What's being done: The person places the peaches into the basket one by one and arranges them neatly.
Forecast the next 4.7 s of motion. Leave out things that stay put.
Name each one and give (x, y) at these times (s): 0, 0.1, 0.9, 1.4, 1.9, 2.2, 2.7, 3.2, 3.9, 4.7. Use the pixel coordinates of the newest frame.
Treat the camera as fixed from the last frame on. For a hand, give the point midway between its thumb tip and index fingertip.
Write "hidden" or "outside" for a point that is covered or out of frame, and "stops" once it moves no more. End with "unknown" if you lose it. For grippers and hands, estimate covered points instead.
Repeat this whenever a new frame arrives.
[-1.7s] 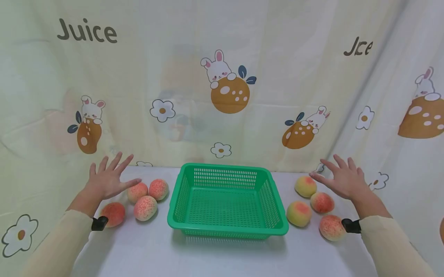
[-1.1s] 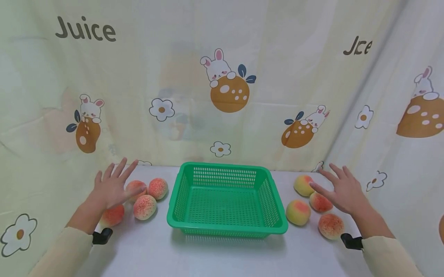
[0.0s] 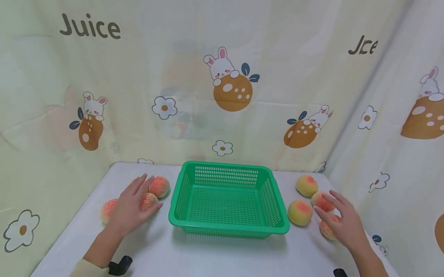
speckled pink peach: (332, 228) (332, 228) (332, 228) (332, 228) (333, 227) (333, 227) (333, 227) (333, 227) (332, 225) (330, 216)
left hand: (167, 189) (168, 191) (180, 193) (183, 194) stops
right hand: (322, 198) (323, 200) (333, 213) (338, 214) (338, 214) (338, 216) (338, 218) (339, 218) (338, 216) (335, 208)

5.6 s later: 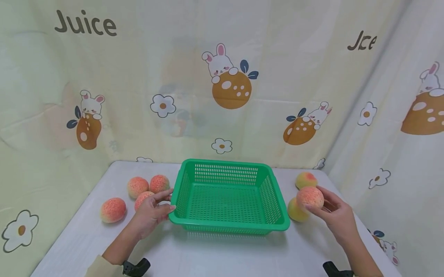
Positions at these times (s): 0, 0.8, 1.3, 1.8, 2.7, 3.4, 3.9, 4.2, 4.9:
speckled pink peach: (310, 199) (288, 185) (272, 175) (255, 170) (234, 164) (221, 164) (218, 165) (216, 167) (207, 173)
right hand: (316, 191) (294, 178) (279, 169) (262, 165) (241, 160) (227, 160) (225, 161) (222, 164) (214, 168)

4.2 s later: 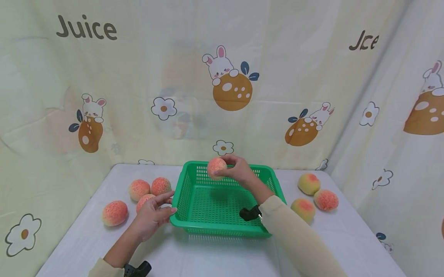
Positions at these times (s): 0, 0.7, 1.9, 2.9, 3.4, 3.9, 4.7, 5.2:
speckled pink peach: (217, 168) (209, 175) (200, 184) stops
right hand: (223, 165) (216, 170) (207, 179) (208, 181) (209, 181) (209, 183) (217, 175) (228, 170)

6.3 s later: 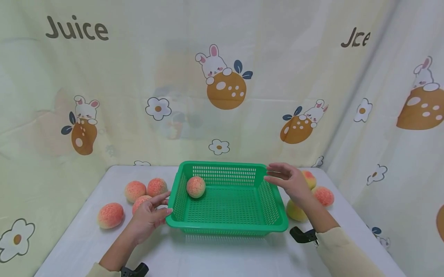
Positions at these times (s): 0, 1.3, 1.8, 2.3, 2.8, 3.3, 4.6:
yellow peach with red blush: (298, 209) (298, 209) (298, 209) (298, 208) (299, 208) (298, 206) (291, 184)
right hand: (273, 170) (304, 194) (304, 197) (303, 199) (303, 200) (303, 197) (297, 177)

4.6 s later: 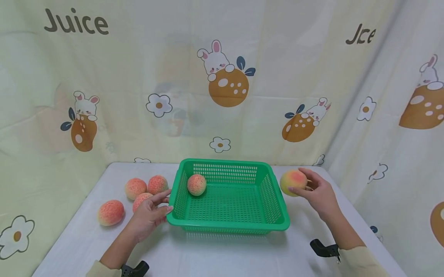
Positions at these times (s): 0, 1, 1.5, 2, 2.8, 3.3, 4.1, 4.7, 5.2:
yellow peach with red blush: (293, 183) (271, 168) (262, 164) (251, 163) (236, 170) (230, 175) (226, 182) stops
right hand: (299, 176) (277, 162) (267, 158) (256, 158) (242, 165) (235, 171) (231, 177) stops

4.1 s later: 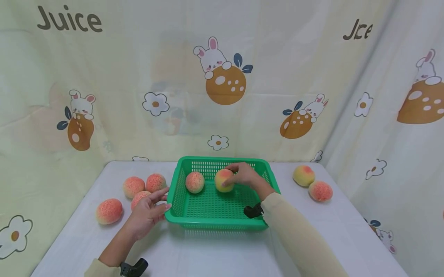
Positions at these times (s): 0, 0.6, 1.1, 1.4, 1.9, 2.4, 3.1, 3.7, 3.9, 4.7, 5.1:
right hand: (230, 175) (230, 178) (230, 178) (230, 178) (231, 178) (232, 177) (241, 170) (252, 165) (259, 164) (285, 165) (299, 174)

